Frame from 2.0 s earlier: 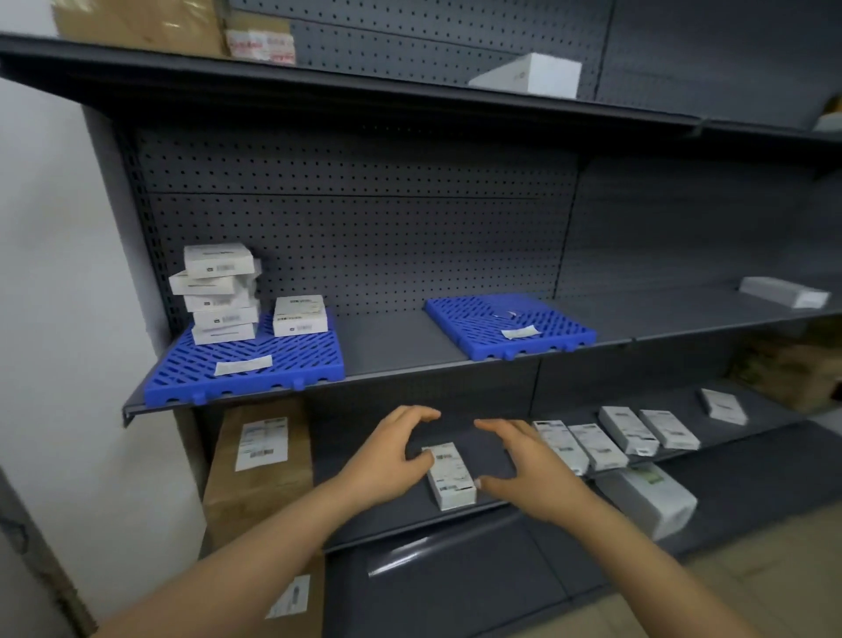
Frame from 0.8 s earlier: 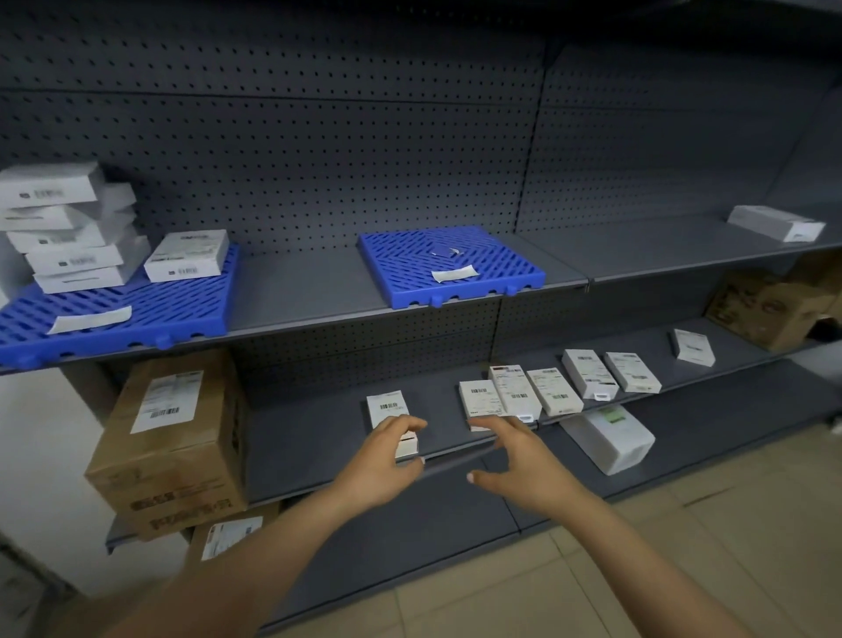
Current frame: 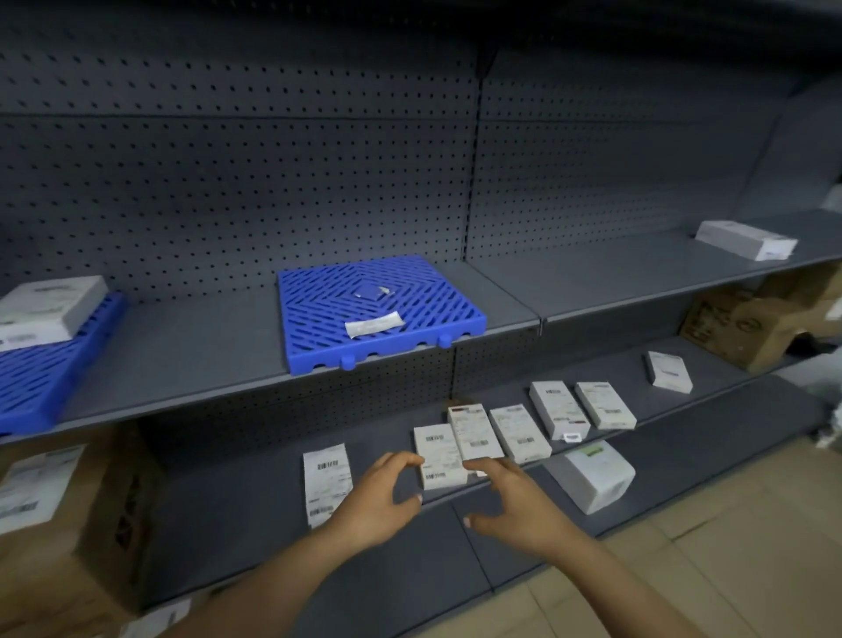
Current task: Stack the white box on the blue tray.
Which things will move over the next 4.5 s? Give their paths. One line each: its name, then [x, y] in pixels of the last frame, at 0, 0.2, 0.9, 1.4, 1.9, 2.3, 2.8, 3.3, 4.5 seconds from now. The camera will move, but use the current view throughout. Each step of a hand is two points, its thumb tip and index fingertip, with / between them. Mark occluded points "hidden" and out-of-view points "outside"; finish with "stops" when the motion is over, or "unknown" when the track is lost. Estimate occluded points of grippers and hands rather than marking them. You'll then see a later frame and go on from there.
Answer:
white box with barcode label: [439, 455] [439, 455] [439, 455] [435, 446] [425, 458] [388, 502] [128, 535] outside outside
left hand: [422, 492]/[426, 458] [444, 474]/[445, 440] [419, 471]/[410, 451] [392, 473]/[389, 457] [388, 486]/[387, 466] [344, 539]/[346, 506] [16, 541]/outside outside outside
right hand: [464, 514]/[461, 457] [484, 492]/[472, 441] [452, 481]/[452, 454] [412, 467]/[427, 448] [408, 480]/[427, 460] [380, 542]/[389, 492] [118, 598]/[153, 478] outside outside

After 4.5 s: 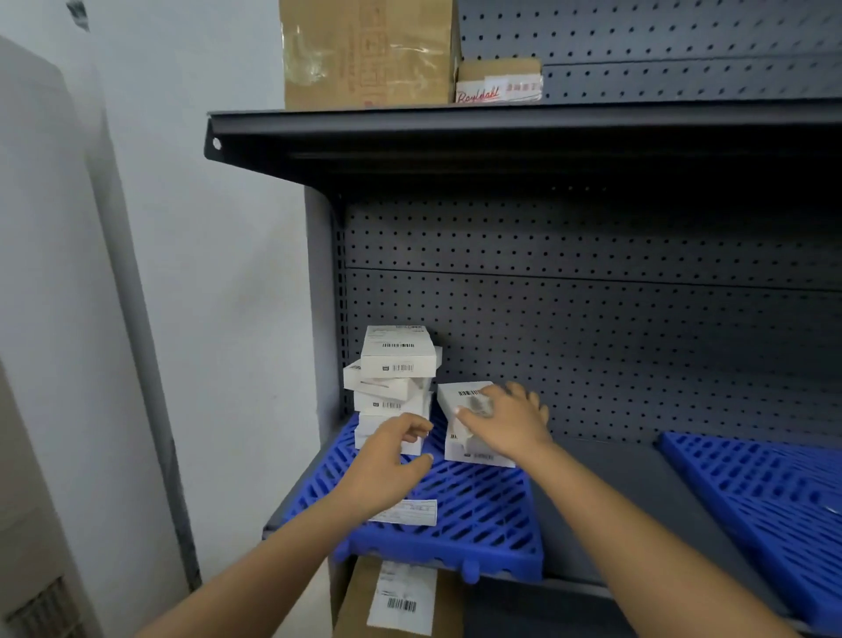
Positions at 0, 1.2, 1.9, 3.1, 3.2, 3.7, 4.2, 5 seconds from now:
white box with barcode label: [476, 410] [479, 428] stops
left hand: [428, 452]/[433, 424] outside unknown
right hand: [457, 406]/[482, 389] outside unknown

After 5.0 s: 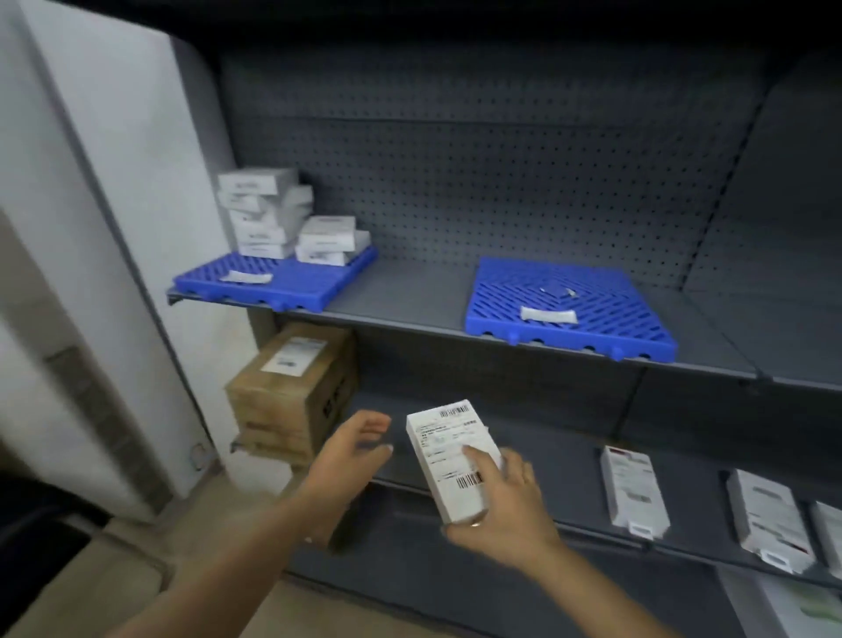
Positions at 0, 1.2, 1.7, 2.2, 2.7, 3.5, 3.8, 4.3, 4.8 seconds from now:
white box with barcode label: [455, 459] [334, 208] [324, 215] stops
left hand: [389, 449]/[391, 425] [281, 251]/[280, 231] [274, 233]/[279, 218] [278, 243]/[284, 230] [344, 272]/[350, 255] [591, 527]/[658, 448] [777, 594]/outside outside outside
right hand: [443, 530]/[463, 443] [311, 238]/[340, 202] [282, 216]/[329, 206] [313, 231]/[335, 211] [369, 273]/[404, 246] [614, 606]/[763, 535] outside outside outside

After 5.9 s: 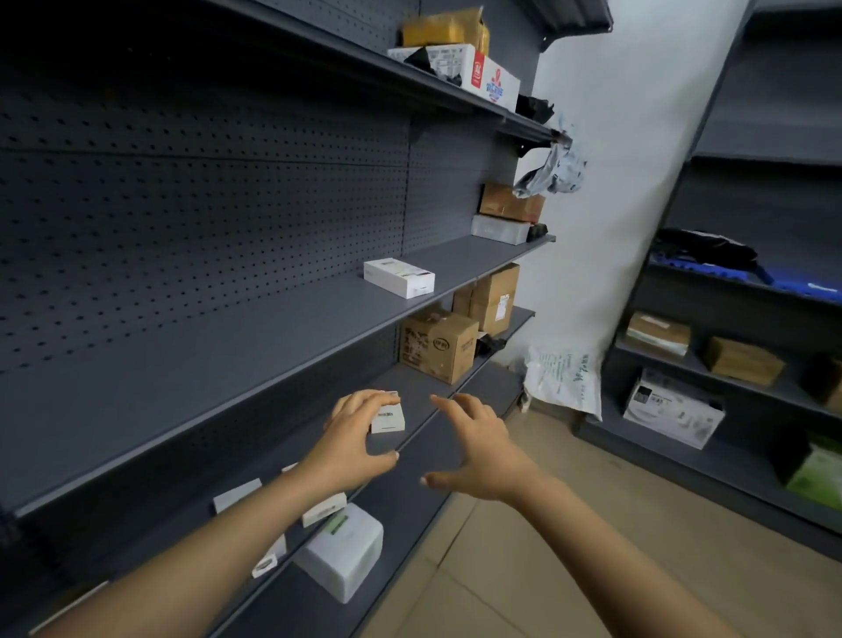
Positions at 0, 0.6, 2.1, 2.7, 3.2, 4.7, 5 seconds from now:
white box with barcode label: [320, 500] [320, 500] [288, 471] outside hidden hidden hidden
left hand: [396, 449]/[399, 396] [331, 469]/[326, 430] [244, 567]/[214, 535] unknown
right hand: [420, 478]/[432, 389] [355, 480]/[357, 421] [276, 513]/[298, 455] outside unknown

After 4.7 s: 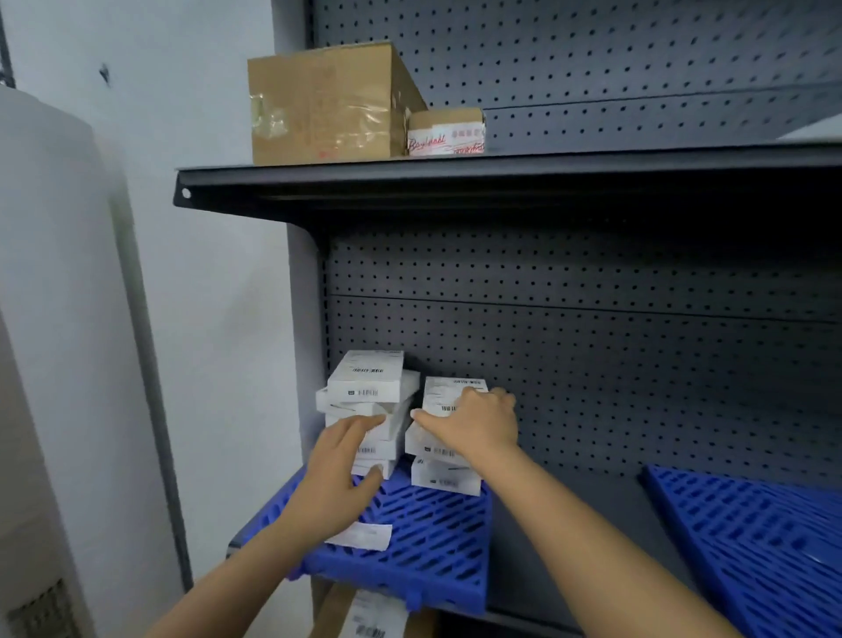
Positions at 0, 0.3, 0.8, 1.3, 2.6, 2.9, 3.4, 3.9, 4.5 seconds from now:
left hand: [378, 463]/[382, 413] [383, 474]/[388, 427] [454, 518]/[458, 458] outside unknown
right hand: [412, 411]/[465, 405] [414, 398]/[467, 388] [532, 465]/[549, 428] outside unknown

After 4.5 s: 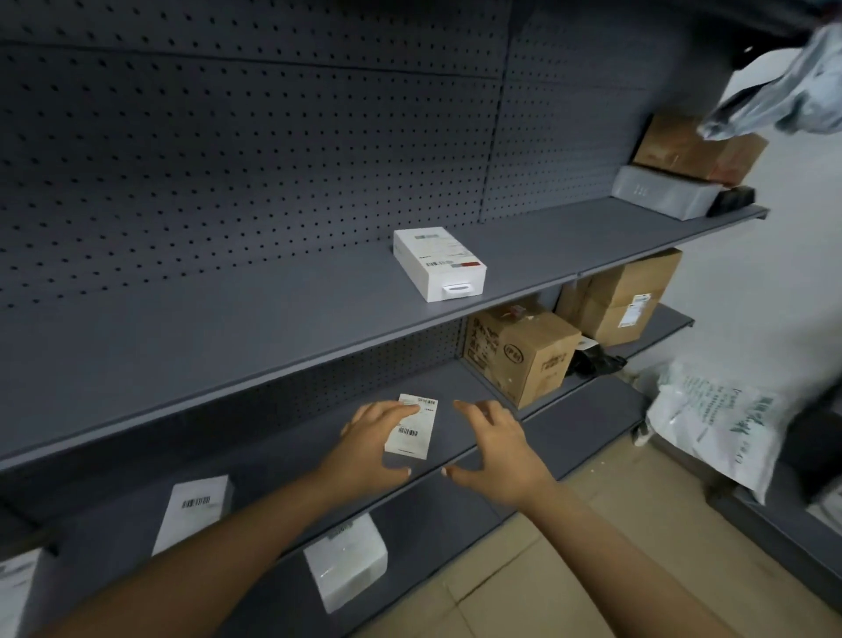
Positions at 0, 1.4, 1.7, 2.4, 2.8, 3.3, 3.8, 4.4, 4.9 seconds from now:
white box with barcode label: [412, 426] [414, 419] [411, 419] [170, 615] hidden hidden hidden hidden hidden
left hand: [410, 466]/[415, 404] [414, 449]/[401, 420] [420, 453]/[399, 416] outside unknown
right hand: [442, 465]/[455, 393] [425, 450]/[420, 413] [421, 455]/[410, 417] outside/[171, 622] unknown

